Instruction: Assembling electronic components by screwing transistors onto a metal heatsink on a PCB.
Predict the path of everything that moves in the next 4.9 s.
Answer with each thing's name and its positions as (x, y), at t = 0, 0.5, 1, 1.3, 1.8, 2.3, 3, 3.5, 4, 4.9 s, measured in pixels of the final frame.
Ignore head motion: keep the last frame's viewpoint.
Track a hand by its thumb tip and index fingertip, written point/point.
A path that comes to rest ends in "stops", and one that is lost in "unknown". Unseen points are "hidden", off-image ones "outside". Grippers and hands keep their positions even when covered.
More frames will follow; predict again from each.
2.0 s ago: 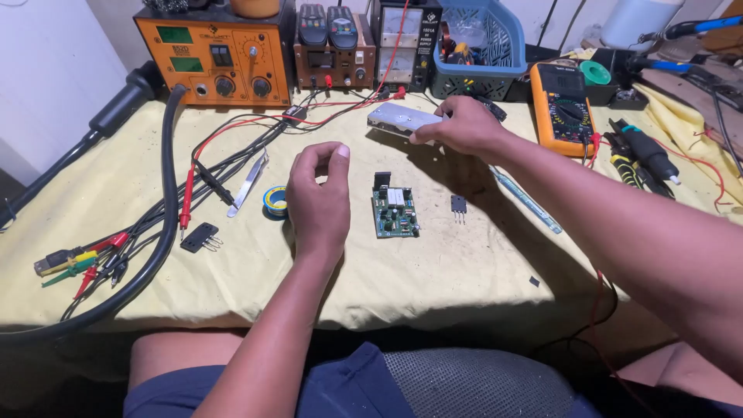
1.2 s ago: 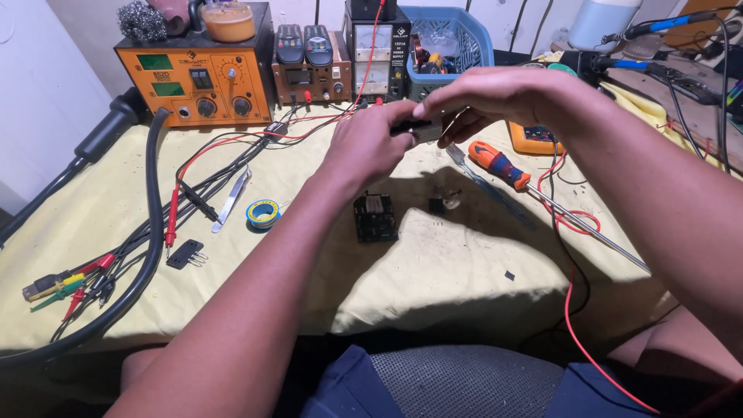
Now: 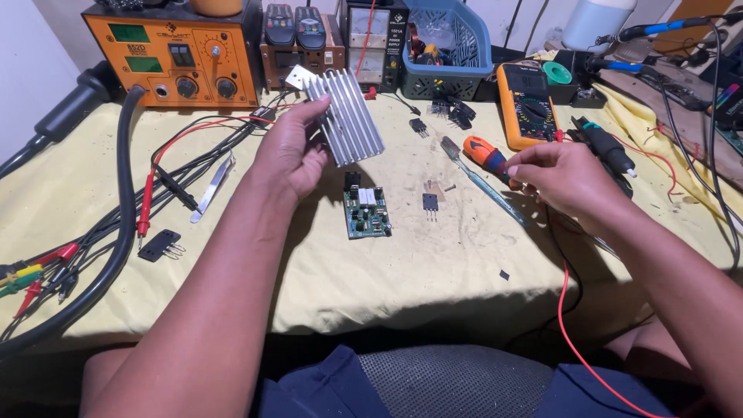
finned aluminium heatsink: (345, 116) (324, 127) (325, 115) (332, 111) (335, 116) (336, 122) (328, 127) (327, 131) (327, 132) (321, 131)
orange-handled screwdriver: (520, 181) (526, 186) (581, 113) (594, 43) (516, 99) (508, 102) (489, 116) (483, 122) stops
small perforated metal bracket: (300, 78) (277, 95) (287, 64) (301, 52) (305, 61) (302, 70) (294, 79) (293, 84) (293, 86) (280, 95)
left hand: (330, 100)/(326, 103) (310, 111)/(304, 110) (315, 99)/(319, 93) (327, 95)/(330, 79) (332, 107)/(307, 87) (332, 113)/(321, 93) (325, 120)/(314, 101) (322, 123)/(313, 104) (322, 125)/(310, 107) (315, 128)/(303, 121)
right hand: (511, 170)/(504, 172) (523, 194)/(531, 195) (578, 111)/(567, 112) (581, 36)/(593, 45) (479, 89)/(497, 98) (471, 95)/(498, 92) (448, 110)/(486, 104) (436, 121)/(488, 102) (475, 104)/(483, 107) (519, 113)/(510, 131)

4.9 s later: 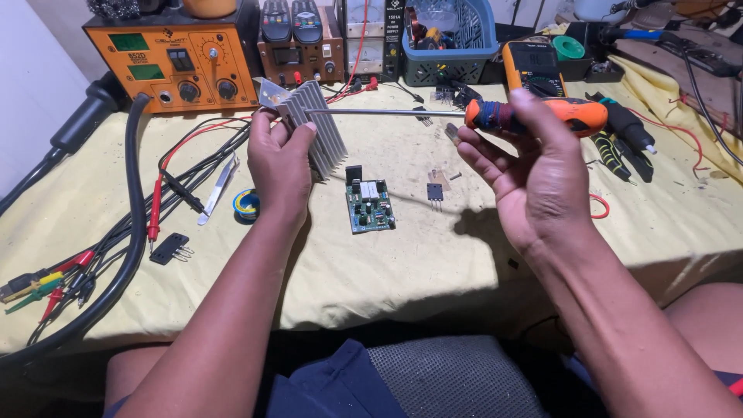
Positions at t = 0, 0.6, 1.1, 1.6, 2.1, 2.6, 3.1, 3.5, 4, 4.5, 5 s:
orange-handled screwdriver: (470, 114) (466, 127) (459, 122) (456, 126) (455, 128) (454, 138) (457, 132) (452, 145) (460, 127) (460, 142) (465, 136)
left hand: (309, 125)/(297, 119) (307, 123)/(297, 103) (302, 123)/(291, 111) (302, 122)/(289, 111) (300, 121)/(289, 109) (300, 122)/(295, 111) (300, 123)/(297, 115) (298, 121)/(295, 116) (300, 122)/(295, 119) stops
right hand: (515, 96)/(506, 116) (532, 130)/(522, 129) (524, 132)/(536, 119) (521, 137)/(517, 126) (519, 141)/(522, 131) (502, 165)/(523, 135) (525, 139)/(527, 125) (530, 120)/(508, 158) (523, 151)/(537, 116) (532, 126)/(526, 143) (544, 117)/(542, 141)

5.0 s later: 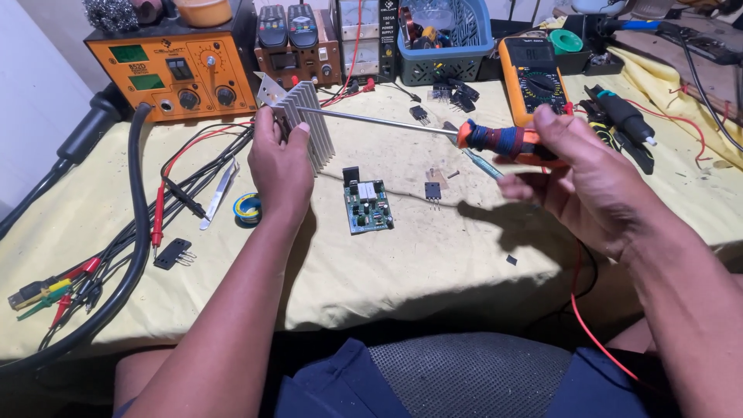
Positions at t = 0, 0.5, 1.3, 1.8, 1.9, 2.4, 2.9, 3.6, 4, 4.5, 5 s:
orange-handled screwdriver: (459, 134) (458, 133) (457, 143) (462, 135) (457, 145) (458, 143) (461, 145) (457, 155) (459, 148) (460, 146) (454, 152)
right hand: (536, 111)/(536, 135) (520, 161)/(539, 121) (527, 135)/(530, 149) (527, 157)/(530, 127) (540, 120)/(509, 158) (522, 167)/(535, 137) (542, 131)/(531, 141) (532, 141)/(514, 171) (530, 152)/(525, 159) (527, 167)/(530, 142) (524, 153)/(525, 165)

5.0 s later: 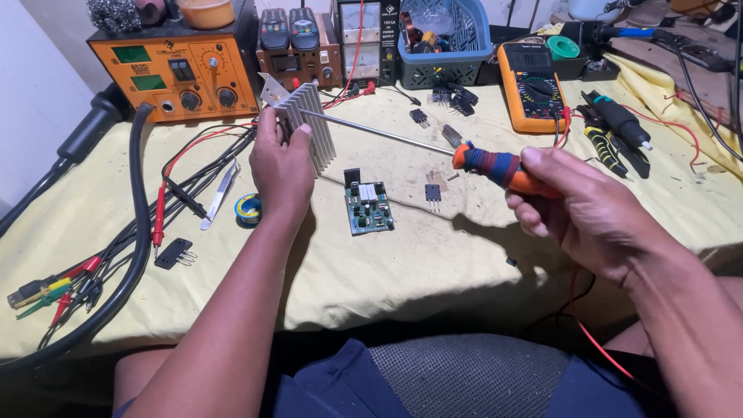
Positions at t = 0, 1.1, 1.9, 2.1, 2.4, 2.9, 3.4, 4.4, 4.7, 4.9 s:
finned aluminium heatsink: (308, 128) (306, 129) (316, 122) (326, 120) (337, 117) (342, 121) (354, 128) (329, 126) (348, 116) (376, 107)
orange-handled screwdriver: (455, 154) (480, 148) (494, 196) stops
small perforated metal bracket: (273, 91) (270, 92) (299, 76) (311, 75) (329, 83) (342, 95) (405, 110) (417, 179) stops
left hand: (301, 128)/(298, 121) (301, 127)/(295, 119) (313, 123)/(306, 96) (319, 122)/(307, 90) (324, 130)/(330, 99) (327, 144)/(337, 106) (340, 145)/(352, 119) (322, 119)/(295, 125) (342, 109)/(317, 113) (321, 118)/(307, 123)
right hand: (524, 156)/(524, 168) (549, 166)/(546, 149) (537, 228)/(538, 199) (524, 198)/(529, 191) (401, 103)/(399, 72) (355, 93)/(344, 71) (425, 107)/(423, 101) (385, 135)/(391, 120) (359, 153)/(373, 109) (392, 140)/(400, 97)

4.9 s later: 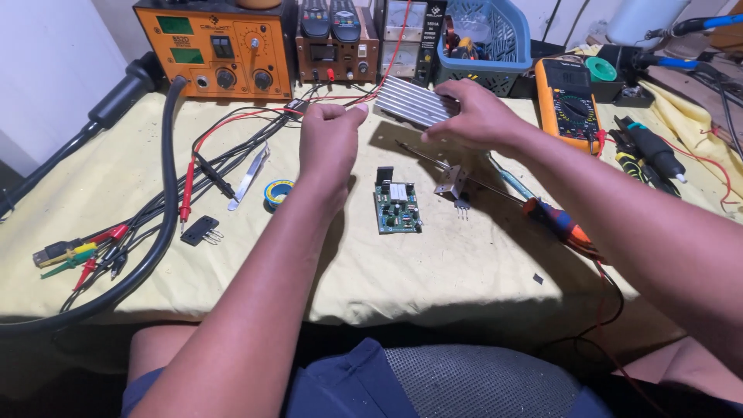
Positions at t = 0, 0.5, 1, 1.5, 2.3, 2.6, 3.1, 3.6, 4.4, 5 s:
small perforated metal bracket: (450, 181) (450, 181) (450, 181) (450, 177) (399, 161) (399, 166) stops
left hand: (361, 109)/(344, 112) (362, 146)/(358, 145) (372, 163)/(376, 157) (369, 164)/(375, 156) (367, 157)/(375, 145) (373, 160)/(375, 151) (367, 160)/(377, 157) (370, 169)/(375, 156) (377, 174)/(383, 157) (377, 174)/(383, 156)
right hand: (425, 139)/(437, 97) (421, 130)/(425, 93) (413, 131)/(412, 87) (446, 189)/(454, 167) (410, 168)/(412, 164) (415, 170)/(410, 162) (416, 172)/(408, 165) stops

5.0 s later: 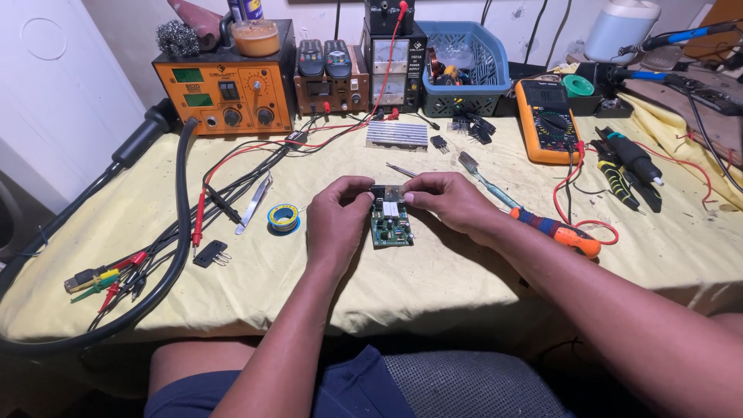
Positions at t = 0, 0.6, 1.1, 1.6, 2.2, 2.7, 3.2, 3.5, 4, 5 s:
small perforated metal bracket: (390, 193) (390, 188) (389, 186) (390, 192) (393, 186) (441, 164) (437, 177) (437, 177) hidden hidden
black three-legged power transistor: (449, 216) (449, 216) (449, 216) (449, 216) (449, 216) (449, 216) (449, 210) (446, 202) (406, 180) (408, 192)
right hand: (402, 198)/(397, 192) (404, 191)/(399, 186) (405, 189)/(400, 184) (406, 196)/(399, 188) (408, 187)/(401, 181) (454, 171)/(452, 171) (450, 216)/(449, 203) (449, 213)/(445, 194) (412, 184)/(409, 169) (418, 194)/(413, 181)

